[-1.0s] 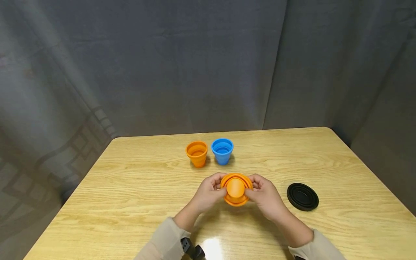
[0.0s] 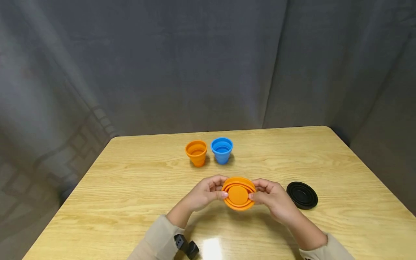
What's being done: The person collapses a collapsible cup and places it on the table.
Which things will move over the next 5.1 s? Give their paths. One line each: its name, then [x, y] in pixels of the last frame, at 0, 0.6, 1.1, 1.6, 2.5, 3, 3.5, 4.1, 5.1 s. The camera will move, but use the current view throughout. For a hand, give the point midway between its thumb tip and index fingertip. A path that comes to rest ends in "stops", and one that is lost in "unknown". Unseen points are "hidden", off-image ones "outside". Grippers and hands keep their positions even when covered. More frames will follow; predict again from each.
orange collapsible cup: [239, 194] [237, 191] [238, 193] [237, 194] [240, 194] [240, 194] [245, 194] [252, 193] [256, 195]
left hand: [233, 192] [232, 190] [234, 193] [234, 192] [236, 193] [237, 191] [228, 184] [206, 168] [190, 151]
right hand: [249, 194] [251, 192] [251, 193] [246, 198] [248, 195] [247, 195] [251, 195] [258, 194] [261, 197]

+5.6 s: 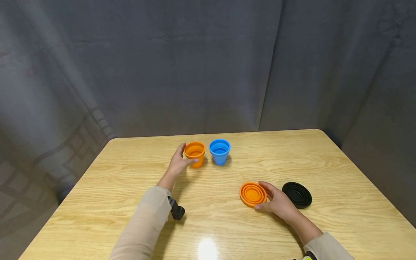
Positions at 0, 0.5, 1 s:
right hand: [259, 196] [260, 193] [261, 186]

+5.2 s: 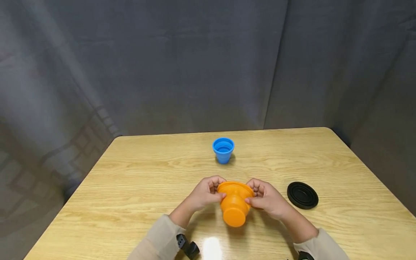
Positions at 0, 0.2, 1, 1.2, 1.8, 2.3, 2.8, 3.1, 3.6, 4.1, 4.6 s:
orange collapsible cup: [235, 202] [235, 195] [236, 187] [237, 187] [234, 189] [232, 199] [232, 200] [233, 199] [232, 196] stops
left hand: [229, 194] [228, 192] [232, 182] [231, 185] [227, 186] [226, 196] [228, 196] [230, 197] [228, 194] stops
right hand: [247, 199] [248, 197] [245, 188] [245, 186] [245, 188] [245, 200] [244, 201] [242, 201] [242, 198] [240, 197] [242, 194]

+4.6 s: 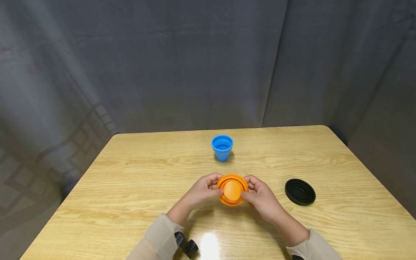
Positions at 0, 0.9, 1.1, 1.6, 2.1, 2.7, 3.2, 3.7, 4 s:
orange collapsible cup: [232, 190] [231, 189] [231, 191] [230, 190] [228, 190] [228, 189] [227, 190] [226, 188] [222, 188]
right hand: [241, 191] [241, 188] [240, 190] [240, 188] [238, 189] [236, 190] [235, 190] [234, 186] [240, 175]

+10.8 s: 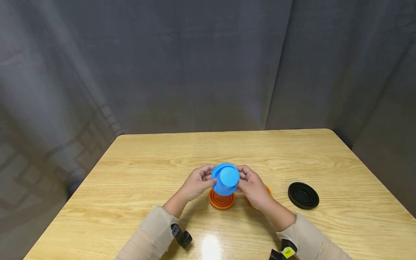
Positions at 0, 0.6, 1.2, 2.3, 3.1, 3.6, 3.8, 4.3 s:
blue collapsible cup: [226, 179] [225, 181] [228, 187] [227, 191] [230, 186] [230, 185] [230, 185] [233, 189]
left hand: [221, 175] [219, 178] [224, 184] [224, 190] [227, 183] [226, 183] [226, 183] [229, 187]
right hand: [235, 177] [237, 181] [238, 189] [236, 194] [239, 190] [241, 186] [241, 186] [243, 190]

